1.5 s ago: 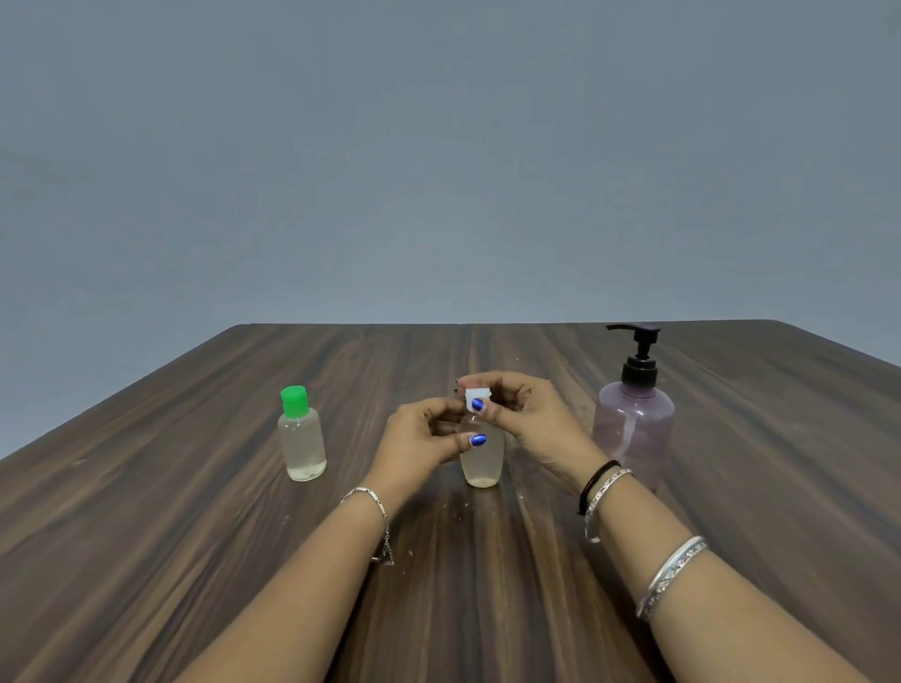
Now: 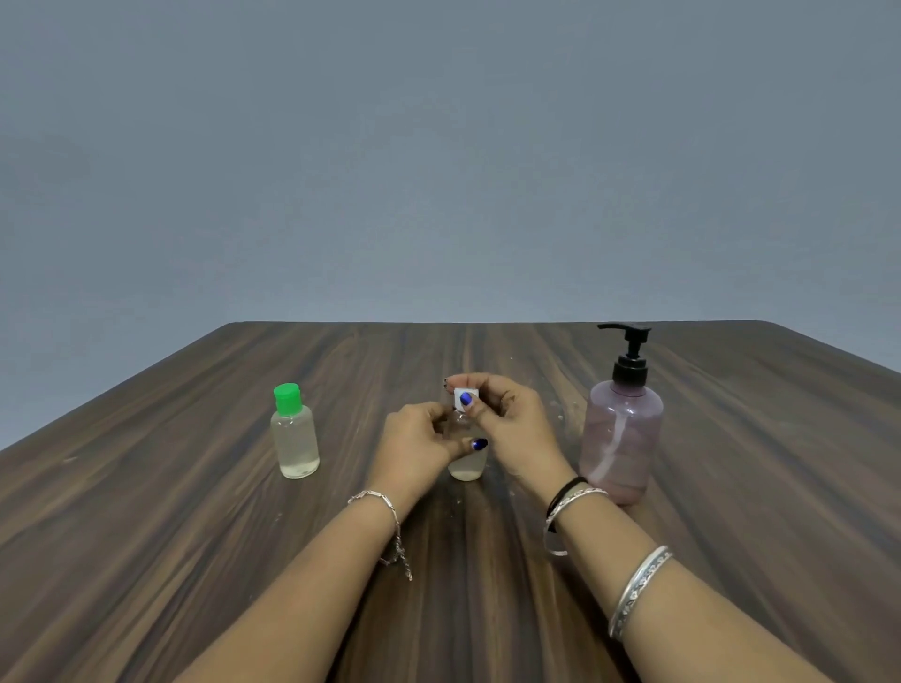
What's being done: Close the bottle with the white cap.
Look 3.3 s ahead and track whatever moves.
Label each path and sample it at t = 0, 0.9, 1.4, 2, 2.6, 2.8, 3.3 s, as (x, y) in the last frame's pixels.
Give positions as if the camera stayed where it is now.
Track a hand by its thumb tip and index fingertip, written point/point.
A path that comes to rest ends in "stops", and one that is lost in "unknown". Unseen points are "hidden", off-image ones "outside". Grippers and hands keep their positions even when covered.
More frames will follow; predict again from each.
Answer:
small clear bottle with white cap: (467, 437) (379, 412) stops
pink bottle with black pump: (622, 425) (622, 425) (622, 425) (617, 416) (617, 393) stops
left hand: (476, 436)/(463, 428) (394, 417)/(376, 394) (394, 344)/(366, 296) (484, 429)/(486, 393) (448, 390)/(447, 356) (341, 350)/(330, 315) (322, 456)/(314, 412)
right hand: (462, 397)/(447, 379) (483, 426)/(463, 403) (594, 291)/(668, 229) (600, 441)/(601, 380) (606, 331)/(637, 308) (409, 412)/(422, 372) (373, 429)/(372, 393)

